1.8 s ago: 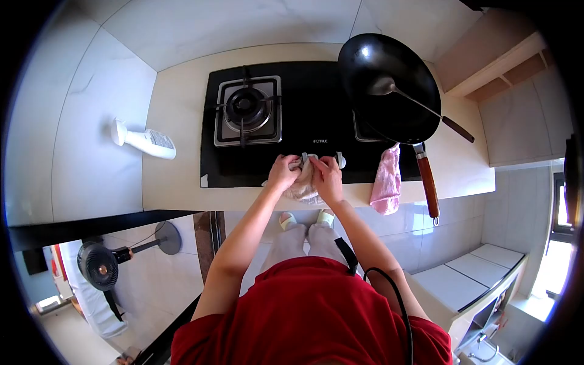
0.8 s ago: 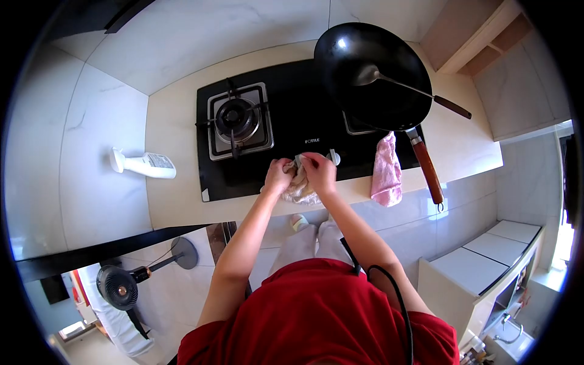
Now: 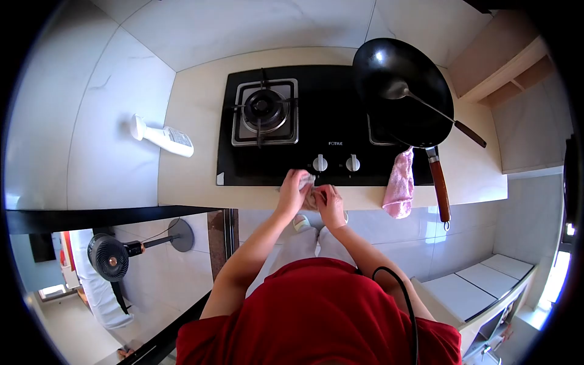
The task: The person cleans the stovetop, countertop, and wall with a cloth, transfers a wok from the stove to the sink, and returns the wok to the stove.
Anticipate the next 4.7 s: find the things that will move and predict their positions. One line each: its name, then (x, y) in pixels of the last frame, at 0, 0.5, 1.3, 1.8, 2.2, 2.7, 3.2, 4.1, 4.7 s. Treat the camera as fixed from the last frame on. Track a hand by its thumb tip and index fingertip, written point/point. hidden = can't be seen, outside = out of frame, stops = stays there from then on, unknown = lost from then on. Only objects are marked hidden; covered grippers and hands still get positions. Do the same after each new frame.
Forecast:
white cleaning cloth: (309, 194) (286, 152) (317, 117) (327, 80) (328, 91) (332, 122) (339, 105) (333, 109) (337, 118)
left hand: (309, 183)/(306, 174) (288, 177)/(288, 157) (319, 134)/(322, 114) (328, 89)/(333, 74) (331, 104)/(335, 90) (333, 135)/(342, 123) (338, 117)/(346, 108) (332, 122)/(340, 111) (331, 120)/(341, 111)
right hand: (318, 194)/(318, 190) (293, 181)/(294, 160) (321, 137)/(327, 117) (330, 94)/(335, 77) (332, 111)/(335, 94) (326, 141)/(336, 122) (335, 128)/(345, 110) (330, 127)/(339, 110) (368, 153)/(371, 150)

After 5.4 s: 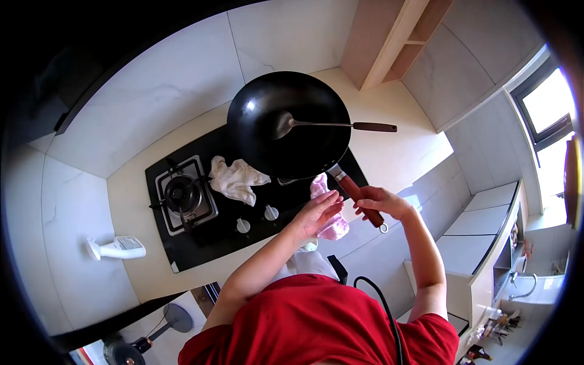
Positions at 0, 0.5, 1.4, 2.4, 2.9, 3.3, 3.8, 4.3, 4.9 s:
black wok with wooden handle: (289, 125) (292, 125) (472, 194) (528, 261) (519, 266) (516, 266) (514, 266) stops
metal spatula with dark handle: (328, 124) (333, 127) (484, 217) (525, 275) (516, 278) (514, 278) (514, 279) (515, 278) (510, 276)
left hand: (335, 194)/(339, 193) (349, 185)/(352, 185) (462, 258)/(458, 261) (511, 275)/(509, 278) (504, 274)/(501, 277) (499, 272)/(497, 275) (496, 272)/(494, 274) (495, 271)/(494, 270) (492, 238)/(492, 240)
right hand: (358, 202)/(354, 197) (358, 222)/(354, 215) (449, 289)/(445, 280) (508, 275)/(506, 275) (504, 271)/(502, 272) (502, 269)/(500, 271) (500, 269)/(500, 270) (502, 268)/(501, 266) (495, 269)/(494, 264)

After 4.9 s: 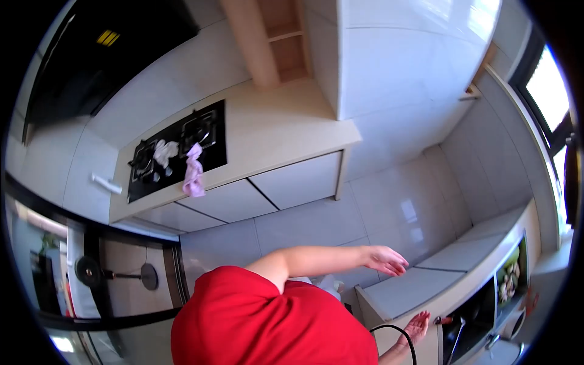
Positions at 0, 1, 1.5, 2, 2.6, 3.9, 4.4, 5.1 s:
white cleaning cloth: (165, 151) (165, 151) (165, 151) (165, 151) (161, 151) (237, 109) (240, 88) (238, 102)
pink cloth: (193, 172) (197, 173) (201, 134) (236, 127) (268, 123) (261, 122) stops
left hand: (403, 262)/(406, 266) (187, 158)/(184, 160) (186, 121)/(192, 120) (177, 133)/(170, 129) (158, 149)/(158, 150) (241, 109)/(239, 108) (239, 87)/(237, 85) (234, 104)/(235, 100)
right hand: (427, 321)/(429, 313) (208, 128)/(205, 130) (201, 124)/(200, 128) (233, 112)/(232, 116) (266, 112)/(271, 111) (238, 115)/(237, 104) (235, 90)/(236, 82) (238, 104)/(237, 99)

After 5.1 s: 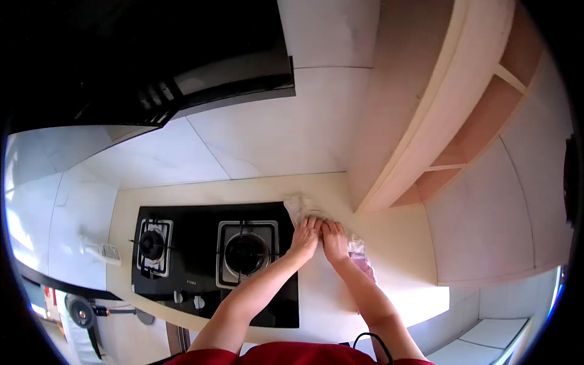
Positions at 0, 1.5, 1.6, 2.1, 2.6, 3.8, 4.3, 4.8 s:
white cleaning cloth: (319, 222) (312, 195) (328, 191) (319, 186) (282, 182) (175, 189) (237, 194) (297, 188)
left hand: (317, 233)/(319, 224) (312, 191)/(305, 189) (324, 183)/(319, 178) (306, 202)/(314, 191) (267, 193)/(275, 180) (168, 197)/(168, 193) (233, 203)/(235, 203) (303, 199)/(302, 197)
right hand: (324, 235)/(324, 226) (316, 206)/(313, 198) (330, 198)/(329, 189) (313, 203)/(311, 190) (284, 194)/(276, 183) (176, 199)/(174, 197) (243, 202)/(236, 202) (314, 206)/(304, 202)

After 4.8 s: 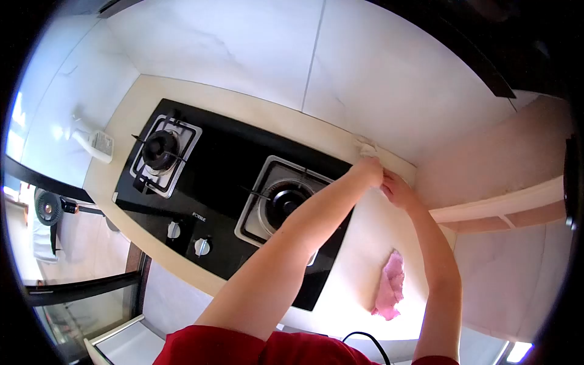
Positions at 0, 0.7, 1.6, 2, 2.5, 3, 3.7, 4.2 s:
white cleaning cloth: (372, 160) (247, 98) (184, 93) (266, 118) (232, 94) (155, 76) (183, 83) (233, 108)
left hand: (377, 176)/(375, 172) (245, 97)/(251, 96) (177, 101)/(181, 95) (262, 127)/(260, 124) (229, 105)/(232, 104) (147, 82)/(148, 79) (178, 92)/(183, 83) (222, 123)/(227, 123)
right hand: (383, 188)/(376, 179) (247, 117)/(242, 108) (184, 101)/(181, 99) (271, 134)/(269, 126) (226, 116)/(226, 103) (153, 92)/(153, 85) (182, 95)/(178, 88) (231, 123)/(223, 115)

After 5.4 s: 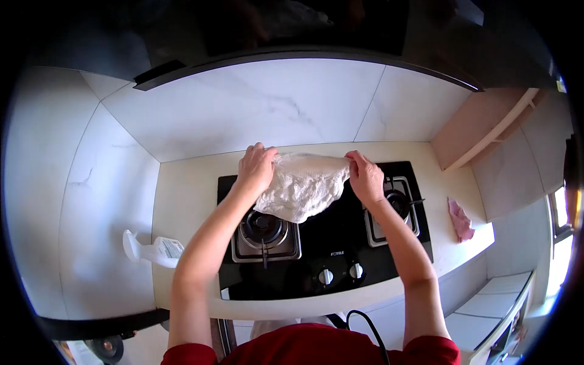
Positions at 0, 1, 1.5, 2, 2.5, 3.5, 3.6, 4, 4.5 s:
white cleaning cloth: (303, 184) (291, 135) (247, 90) (240, 151) (292, 154) (291, 149) (274, 145) (208, 130) (315, 66)
left hand: (272, 163)/(272, 152) (274, 145)/(275, 139) (231, 106)/(231, 93) (223, 159)/(229, 148) (284, 167)/(283, 167) (284, 146)/(280, 146) (268, 141)/(266, 142) (202, 123)/(196, 124) (327, 59)/(317, 57)
right hand: (353, 161)/(349, 157) (310, 147)/(301, 141) (264, 83)/(257, 76) (267, 155)/(266, 152) (313, 159)/(302, 153) (298, 142)/(298, 144) (277, 141)/(279, 142) (211, 127)/(214, 133) (332, 63)/(326, 63)

